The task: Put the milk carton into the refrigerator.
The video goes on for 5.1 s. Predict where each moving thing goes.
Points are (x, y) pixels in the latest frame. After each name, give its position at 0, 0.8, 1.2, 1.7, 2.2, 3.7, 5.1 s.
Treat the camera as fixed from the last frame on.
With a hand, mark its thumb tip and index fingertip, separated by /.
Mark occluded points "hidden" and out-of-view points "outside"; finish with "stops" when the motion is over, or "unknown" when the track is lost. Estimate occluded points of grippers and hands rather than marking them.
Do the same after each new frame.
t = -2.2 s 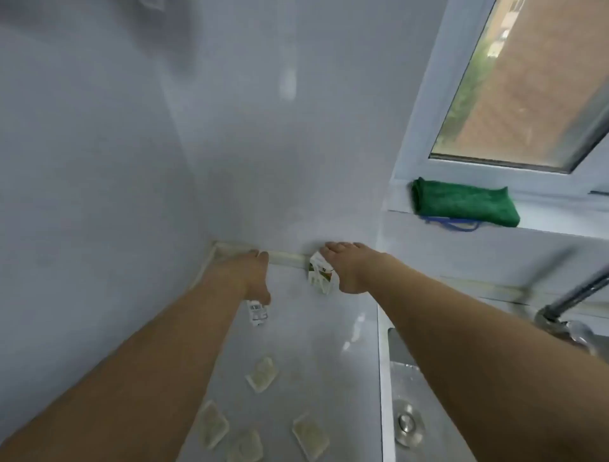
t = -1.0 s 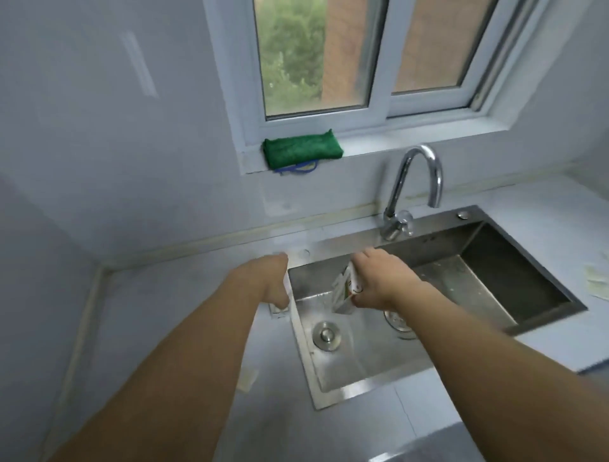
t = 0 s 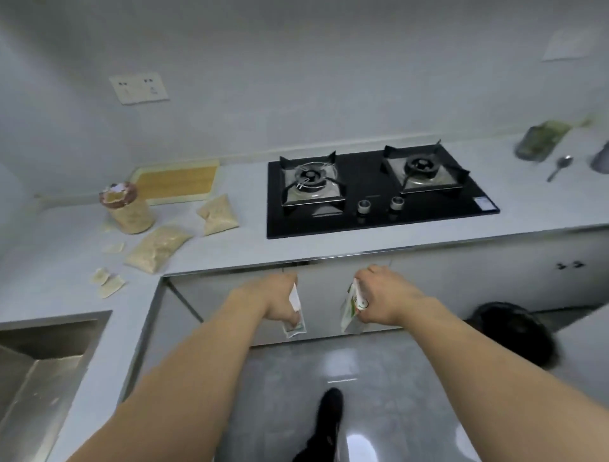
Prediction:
small white and green milk carton: (295, 314) (533, 219) (573, 188) (564, 186) (563, 183) stops
small white and green milk carton: (353, 308) (594, 231) outside outside outside stops
left hand: (297, 323)/(293, 288) (554, 210)/(554, 193) (597, 177)/(597, 163) (580, 175)/(583, 165) (595, 172)/(593, 153) outside outside
right hand: (356, 311)/(355, 280) outside outside outside outside outside outside

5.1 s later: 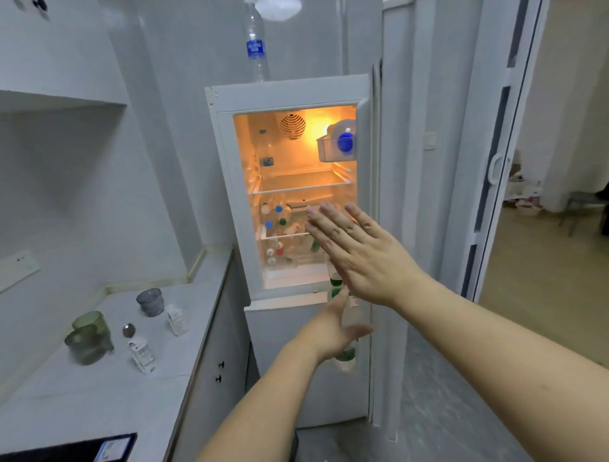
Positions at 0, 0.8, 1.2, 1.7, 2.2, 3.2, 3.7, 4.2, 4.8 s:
small white and green milk carton: (142, 355) (142, 355) (142, 355) (150, 342) (159, 329) (281, 221) (297, 215) stops
small white and green milk carton: (176, 320) (176, 320) (176, 320) (172, 324) (197, 303) (304, 220) (315, 211) stops
left hand: (372, 320)/(355, 283) (180, 287)/(169, 271) (138, 327)/(131, 318) (142, 349)/(140, 345) (162, 324)/(152, 326) (281, 223)/(278, 216) (299, 217)/(291, 210) (299, 217)/(293, 207) (277, 213)/(278, 207)
right hand: (336, 250)/(312, 214) (195, 244)/(184, 223) (183, 291)/(167, 276) (173, 317)/(160, 304) (193, 300)/(192, 289) (298, 219)/(302, 208) (310, 211)/(316, 198) (308, 213)/(316, 199) (296, 215)/(302, 200)

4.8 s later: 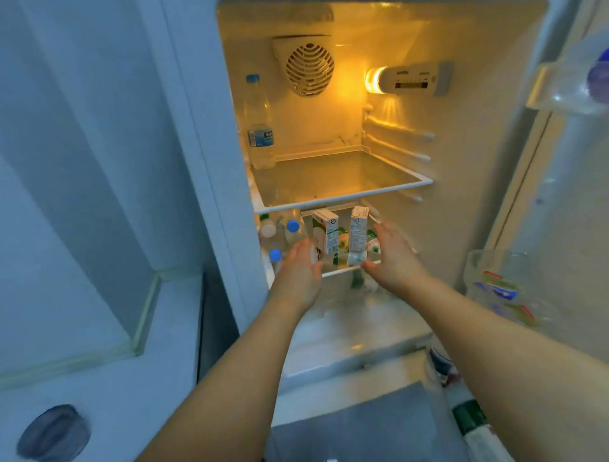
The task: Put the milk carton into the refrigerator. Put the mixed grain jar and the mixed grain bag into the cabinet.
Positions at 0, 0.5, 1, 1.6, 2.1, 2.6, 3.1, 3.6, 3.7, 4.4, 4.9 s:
white upper refrigerator door: (561, 238) (561, 238) (561, 238) (561, 238) (561, 238) hidden hidden hidden hidden (494, 170) (403, 122)
left hand: (319, 258)/(317, 240) outside/(146, 419) unknown
right hand: (361, 261)/(367, 226) (284, 415)/(279, 346) unknown

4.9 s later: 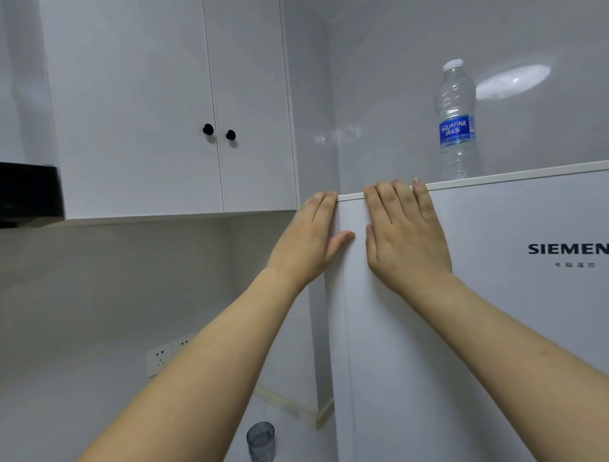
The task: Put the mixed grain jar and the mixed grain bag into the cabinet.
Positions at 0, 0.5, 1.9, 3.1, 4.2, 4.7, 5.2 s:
left hand: (349, 229)/(333, 195) (362, 232)/(344, 195) unknown

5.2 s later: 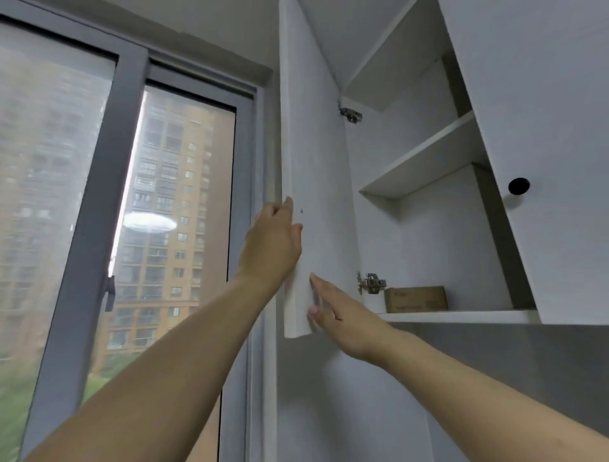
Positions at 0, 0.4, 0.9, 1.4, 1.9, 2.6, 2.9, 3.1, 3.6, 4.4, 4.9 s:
white cabinet door with black knob: (319, 181) (278, 216) (288, 228) stops
white cabinet door with black knob: (547, 152) (547, 152) (547, 152) (547, 152) outside outside hidden hidden hidden hidden hidden
left hand: (296, 217)/(287, 191) (221, 276)/(222, 256) (234, 270)/(229, 248) (446, 285)/(447, 298) (525, 288)/(530, 298) (545, 258)/(558, 275) unknown
right hand: (309, 305)/(311, 272) (275, 331)/(266, 299) (310, 307)/(291, 281) (534, 236)/(491, 228) (565, 235)/(522, 212) (518, 126)/outside unknown

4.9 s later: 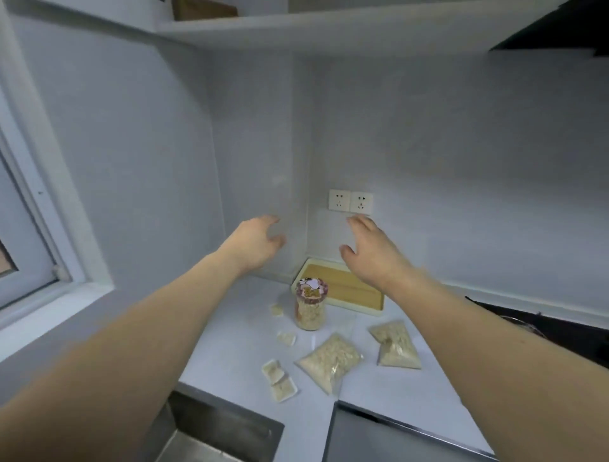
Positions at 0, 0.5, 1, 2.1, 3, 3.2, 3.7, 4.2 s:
mixed grain jar with patterned lid: (310, 304) (310, 304) (311, 299) (271, 87) outside outside outside outside
left hand: (282, 236)/(276, 216) (296, 300)/(287, 285) (310, 308)/(305, 293) (267, 83)/(262, 73) outside outside outside (310, 137)/(301, 117)
right hand: (343, 242)/(351, 212) (325, 301)/(331, 281) (316, 307)/(317, 290) (278, 81)/(277, 73) outside outside outside (349, 143)/(361, 109)

